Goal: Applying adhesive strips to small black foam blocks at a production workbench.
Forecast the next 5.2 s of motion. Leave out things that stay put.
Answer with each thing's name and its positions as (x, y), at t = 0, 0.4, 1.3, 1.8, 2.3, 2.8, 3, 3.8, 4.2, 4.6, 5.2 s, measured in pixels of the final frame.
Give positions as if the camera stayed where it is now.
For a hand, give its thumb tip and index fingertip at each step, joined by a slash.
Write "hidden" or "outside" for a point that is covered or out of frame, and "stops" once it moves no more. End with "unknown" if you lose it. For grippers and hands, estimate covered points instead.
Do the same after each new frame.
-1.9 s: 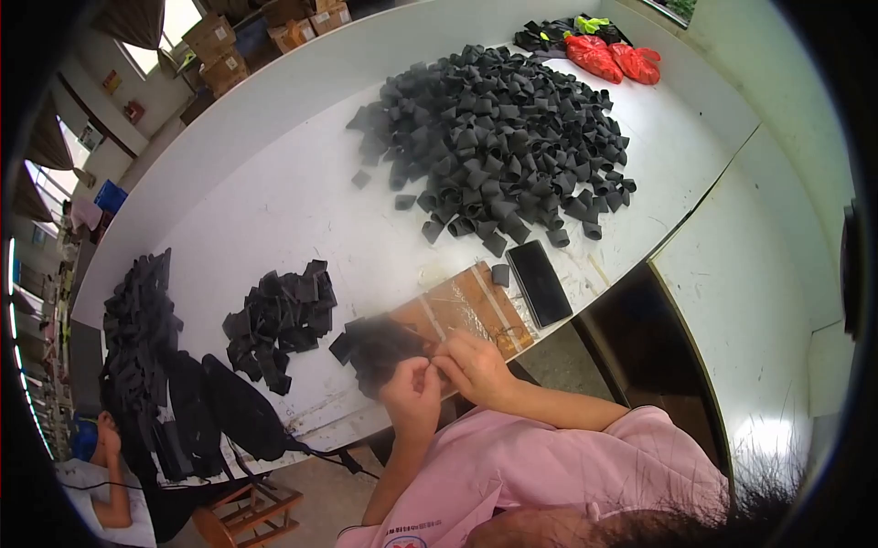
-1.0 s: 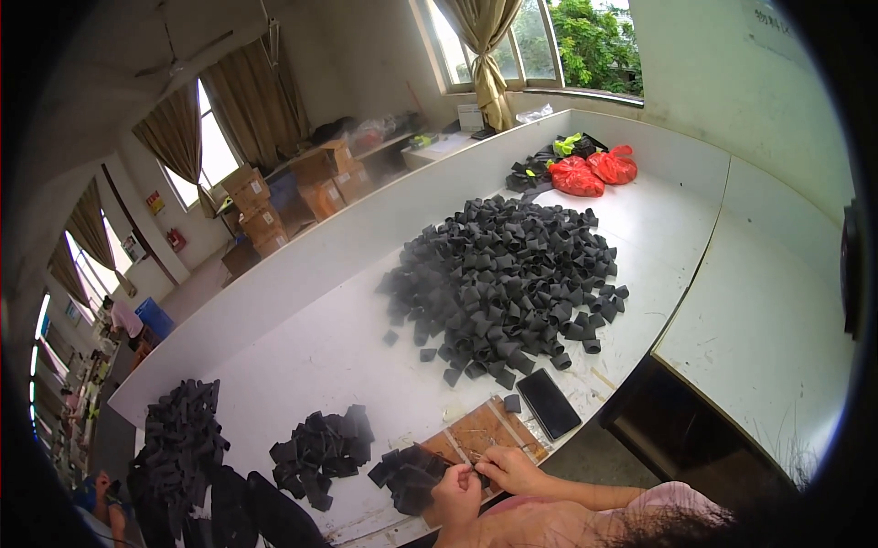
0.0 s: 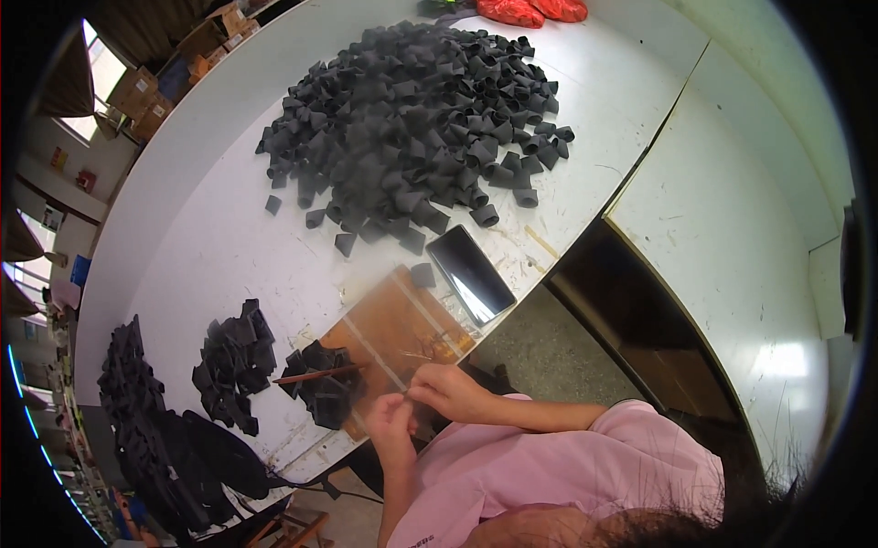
black fabric loop: (407, 396) (395, 385) (364, 400) (316, 383) (306, 377) (307, 377) (291, 387) (309, 389) (306, 373) hidden hidden
black fabric loop: hidden hidden hidden hidden hidden hidden hidden hidden hidden (298, 377) (340, 387)
thin metal tool: (416, 356) hidden hidden (358, 383) (349, 377) (360, 375) hidden hidden hidden hidden hidden
left hand: (406, 401)/(406, 402) (386, 401)/(380, 399) (353, 401)/(343, 398) (299, 383)/(299, 366) (296, 377)/(289, 370) (309, 382)/(296, 370) (273, 389)/(268, 381) (288, 400)/(284, 389) (300, 370)/(297, 367) (292, 384)/(283, 385) (324, 409)/(332, 390)
right hand: (412, 393)/(418, 391) (403, 379)/(410, 366) (365, 384)/(367, 390) (299, 359)/(320, 374) (287, 358)/(313, 369) (300, 359)/(314, 357) (301, 396)/(296, 362) (324, 385)/(318, 368) (314, 375)/(317, 359) (357, 371)/(365, 378) (343, 380)/(346, 386)

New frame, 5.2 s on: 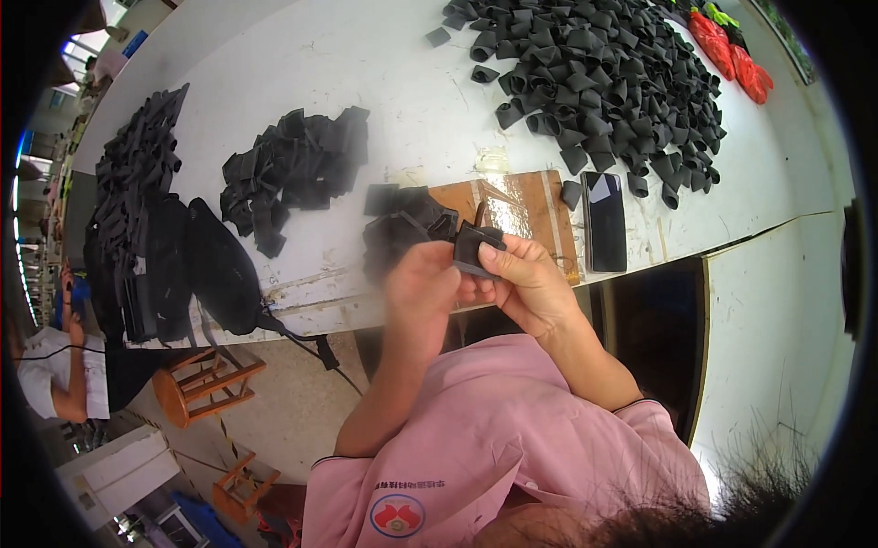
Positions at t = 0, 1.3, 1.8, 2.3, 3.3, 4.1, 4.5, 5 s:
black fabric loop: (476, 251) (475, 273) (472, 222) (481, 224) (525, 114) hidden hidden hidden
black fabric loop: hidden hidden hidden hidden hidden hidden (421, 271) (454, 273)
left hand: (446, 267)/(459, 250) (458, 279)/(451, 260) (439, 209)/(450, 184) (450, 218)/(455, 195) (401, 221)/(396, 218) (404, 242)/(403, 259) (402, 261)/(405, 266) (448, 277)/(447, 274)
right hand: (485, 245)/(477, 254) (492, 278)/(496, 276) (483, 179)/(487, 215) (475, 252)/(493, 203) (534, 137)/(519, 151) (457, 289)/(459, 291) (451, 288)/(454, 284) (463, 280)/(469, 269)

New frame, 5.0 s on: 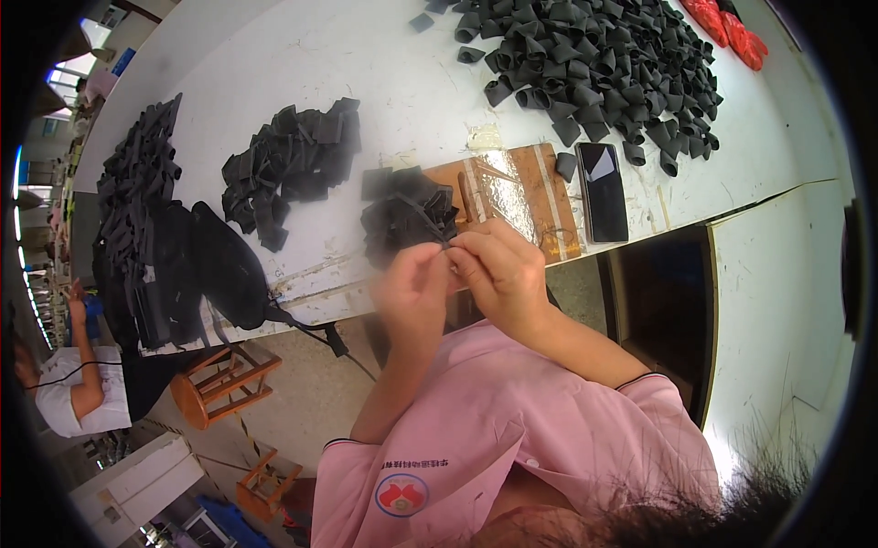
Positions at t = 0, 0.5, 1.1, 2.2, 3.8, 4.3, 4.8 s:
black fabric loop: (447, 249) (457, 247) (457, 201) (435, 190) hidden hidden hidden
black fabric loop: hidden hidden hidden hidden (444, 236) (470, 275) (456, 255)
left hand: (442, 253)/(442, 251) (441, 255)/(433, 238) (428, 192)/(435, 172) (433, 196)/(433, 184) (434, 249)/(427, 248) (437, 261)/(445, 249) (449, 264)/(445, 261)
right hand: (455, 255)/(461, 244) (469, 240)/(465, 243) (468, 167)/(474, 197) (477, 196)/(486, 190) (454, 255)/(460, 234) (472, 245)/(470, 257) (455, 268)/(466, 249)

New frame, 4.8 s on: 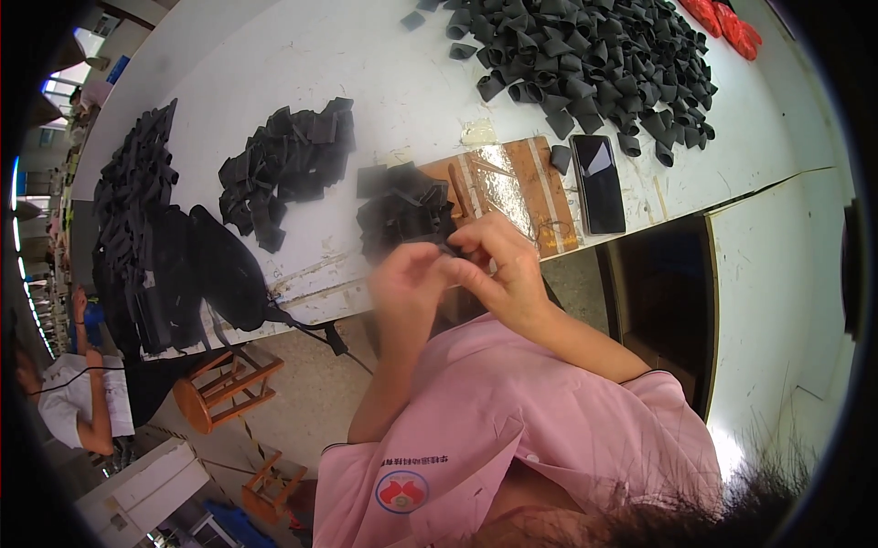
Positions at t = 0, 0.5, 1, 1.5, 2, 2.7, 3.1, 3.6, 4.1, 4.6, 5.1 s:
black fabric loop: (451, 251) (449, 249) (443, 189) (456, 182) (434, 210) hidden hidden hidden hidden hidden hidden
black fabric loop: hidden hidden hidden hidden hidden hidden (439, 233) (443, 240) (448, 249) (449, 238) (459, 234)
left hand: (445, 260)/(441, 257) (430, 256)/(427, 241) (410, 182)/(417, 177) (444, 187)/(445, 161) (409, 204)/(405, 190) (426, 241)/(419, 227) (424, 235)/(423, 233) (424, 234)/(424, 233) (433, 242)/(434, 242) (447, 244)/(446, 242) (446, 245)/(440, 226)
right hand: (450, 264)/(462, 244) (466, 235)/(467, 243) (453, 151)/(457, 180) (470, 198)/(483, 157) (462, 199)/(469, 188) (502, 230)/(498, 242) (457, 249)/(461, 242) (453, 246)/(457, 238) (463, 242)/(463, 248) (455, 256)/(461, 245) (478, 222)/(472, 226)

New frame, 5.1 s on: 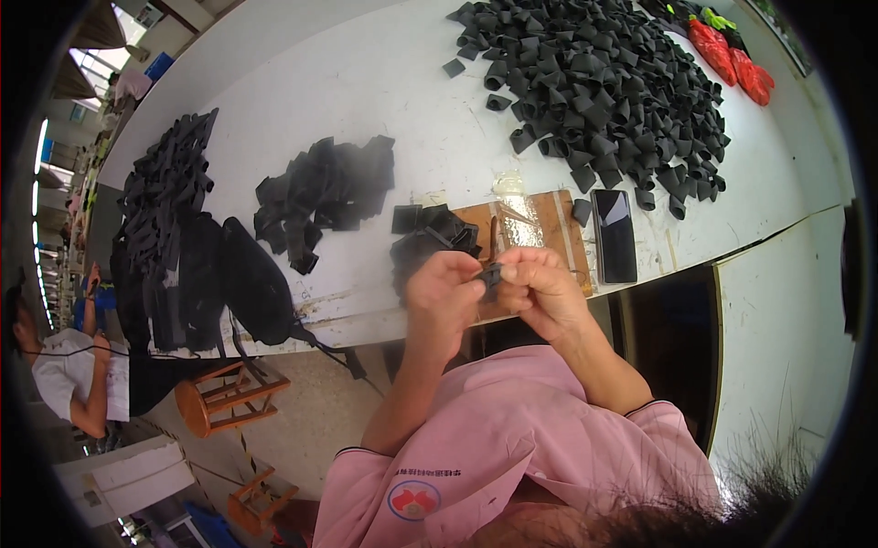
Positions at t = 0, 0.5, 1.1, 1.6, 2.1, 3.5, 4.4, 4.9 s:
black fabric loop: (490, 277) (480, 236) (471, 235) (467, 249) hidden hidden hidden hidden
black fabric loop: hidden hidden hidden hidden (419, 298) (464, 297) (480, 238) (494, 235)
left hand: (478, 286)/(473, 268) (448, 225)/(461, 208) (441, 227)/(449, 217) (435, 238)/(438, 228) (424, 298)/(409, 293) (458, 301)/(457, 299) (445, 234)/(457, 209) (482, 230)/(487, 206)
right hand: (508, 267)/(502, 270) (486, 204)/(492, 233) (487, 249)/(496, 221) (498, 237)/(504, 234) (496, 282)/(489, 294) (474, 307)/(473, 297) (490, 197)/(500, 229) (497, 248)/(509, 213)

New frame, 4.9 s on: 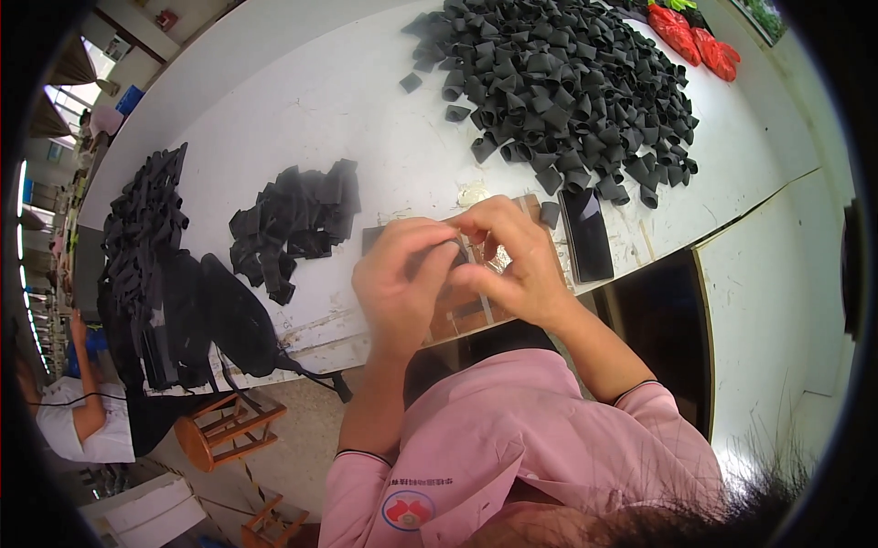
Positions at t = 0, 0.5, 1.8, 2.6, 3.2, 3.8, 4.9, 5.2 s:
black fabric loop: (453, 253) (435, 270) hidden hidden hidden hidden hidden hidden
black fabric loop: hidden hidden (437, 289) (451, 300) (450, 253) (422, 249) hidden hidden
left hand: (441, 249)/(443, 225) (405, 264)/(406, 252) (428, 292)/(426, 288) (425, 297)/(421, 282) (427, 246)/(413, 221) (394, 255)/(391, 239) (423, 288)/(431, 277) (424, 289)/(426, 286)
right hand: (457, 266)/(466, 230) (462, 263)/(465, 250) (450, 299)/(451, 292) (468, 282)/(464, 293) (456, 226)/(459, 249) (445, 265)/(450, 240) (514, 166)/(493, 180) (485, 263)/(475, 279)

